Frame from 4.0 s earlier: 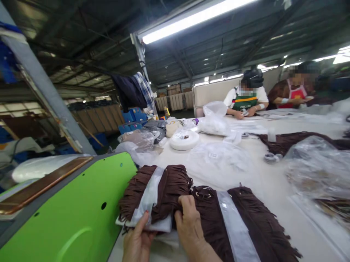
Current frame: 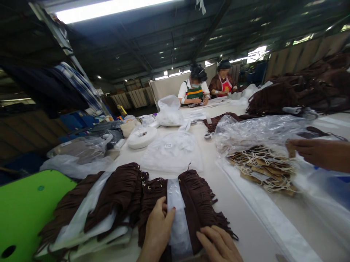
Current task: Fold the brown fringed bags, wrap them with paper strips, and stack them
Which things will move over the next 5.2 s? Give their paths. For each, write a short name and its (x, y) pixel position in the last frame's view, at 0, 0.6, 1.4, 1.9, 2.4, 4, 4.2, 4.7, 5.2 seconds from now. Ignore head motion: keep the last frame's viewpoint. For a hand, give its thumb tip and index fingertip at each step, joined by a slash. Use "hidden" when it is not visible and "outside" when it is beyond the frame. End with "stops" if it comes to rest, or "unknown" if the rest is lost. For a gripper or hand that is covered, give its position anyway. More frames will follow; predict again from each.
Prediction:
brown fringed bag with white paper strip: (178, 215) (174, 210) (170, 201) (172, 200) (171, 197) (193, 200) (197, 199) (195, 188) (193, 185)
left hand: (172, 208)/(168, 199) (181, 243)/(190, 222) (199, 200)/(201, 202) (200, 203)/(200, 194) (196, 203)/(199, 197) (148, 215)/(147, 199) (156, 237)/(154, 229) (160, 202)/(161, 199) (159, 198)/(159, 201)

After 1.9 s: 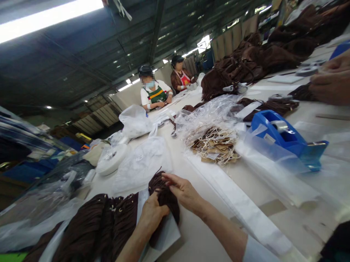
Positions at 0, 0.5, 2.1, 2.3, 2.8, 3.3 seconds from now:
brown fringed bag with white paper strip: (147, 215) (144, 212) (141, 228) (150, 221) (141, 217) (125, 220)
left hand: (166, 207)/(166, 198) (161, 209)/(164, 201) (115, 248)/(112, 231) outside/(128, 257) (127, 226)/(129, 222) (117, 226)/(117, 229)
right hand: (176, 190)/(167, 181) (175, 213)/(172, 206) unknown

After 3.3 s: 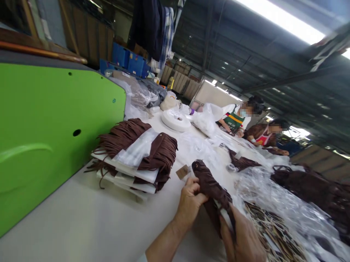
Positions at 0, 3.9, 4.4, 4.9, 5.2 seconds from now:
brown fringed bag with white paper strip: (216, 200) hidden (217, 172) (215, 219) (222, 219)

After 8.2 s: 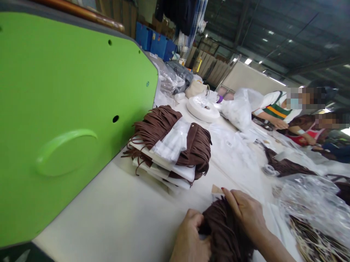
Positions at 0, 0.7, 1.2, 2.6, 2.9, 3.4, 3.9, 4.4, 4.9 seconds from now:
brown fringed bag with white paper strip: (227, 231) (224, 233) (225, 237) outside (229, 248) (237, 242) (258, 261) (250, 252) (244, 248)
left hand: (217, 236)/(218, 230) (206, 236)/(209, 230) (208, 231)/(202, 223) outside outside outside outside outside outside
right hand: (222, 192)/(229, 206) (226, 191)/(235, 207) (226, 187)/(234, 206) outside outside outside outside outside outside

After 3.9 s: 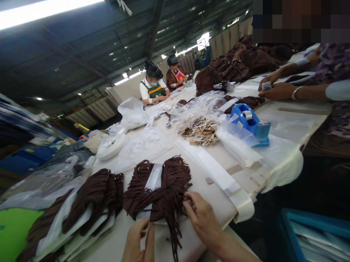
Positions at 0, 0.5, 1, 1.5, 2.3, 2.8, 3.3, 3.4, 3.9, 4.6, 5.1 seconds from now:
left hand: (153, 228)/(148, 220) (155, 216)/(160, 216) (154, 219)/(159, 219) (153, 218)/(155, 218) (174, 193)/(175, 197) (184, 160)/(180, 160) (173, 158)/(169, 157) (169, 155)/(165, 155) (166, 158)/(165, 163) (171, 158)/(167, 160) (168, 154)/(166, 154)
right hand: (188, 207)/(183, 202) (179, 212)/(177, 220) (177, 201)/(181, 203) (178, 205)/(180, 204) (179, 213)/(180, 209) (179, 215)/(181, 209) (175, 217)/(171, 206) (175, 215)/(171, 205) (182, 195)/(177, 202) (179, 197)/(182, 197) (179, 188)/(185, 195)

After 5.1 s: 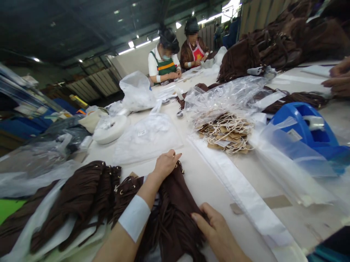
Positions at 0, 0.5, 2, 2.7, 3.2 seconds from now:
brown fringed bag with white paper strip: (161, 215) (154, 219) (150, 216) (144, 225) (148, 225)
left hand: (178, 155)/(175, 154) outside/(175, 228) (143, 261)/(128, 238) outside/(126, 230) outside/(108, 246)
right hand: (193, 212)/(200, 223) (189, 217)/(199, 225) (184, 193)/(179, 205) (191, 194)/(185, 190) (185, 203)/(187, 194)

